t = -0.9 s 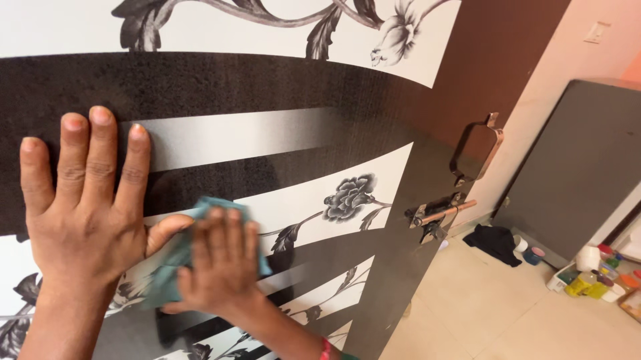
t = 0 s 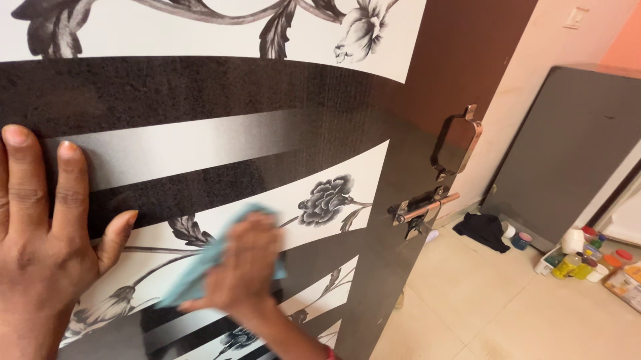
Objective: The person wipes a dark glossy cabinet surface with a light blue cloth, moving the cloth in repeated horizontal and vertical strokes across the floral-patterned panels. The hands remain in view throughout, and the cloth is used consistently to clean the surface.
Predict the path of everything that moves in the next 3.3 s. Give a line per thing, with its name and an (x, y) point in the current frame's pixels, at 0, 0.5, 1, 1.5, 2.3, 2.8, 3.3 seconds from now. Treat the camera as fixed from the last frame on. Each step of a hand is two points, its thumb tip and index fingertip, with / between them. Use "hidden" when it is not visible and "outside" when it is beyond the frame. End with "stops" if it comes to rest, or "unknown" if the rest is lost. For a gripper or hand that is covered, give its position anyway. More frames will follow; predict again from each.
light blue cloth: (228, 255) (354, 192) (257, 255) (359, 194) (172, 277) outside (262, 254)
left hand: (131, 215)/(71, 149) (109, 210)/(75, 159) unknown
right hand: (188, 290)/(239, 232) (325, 213)/(377, 165) (222, 293)/(270, 228) (331, 214)/(387, 163) (163, 289)/(179, 244) (300, 217)/(321, 169) (300, 239)/(318, 172)

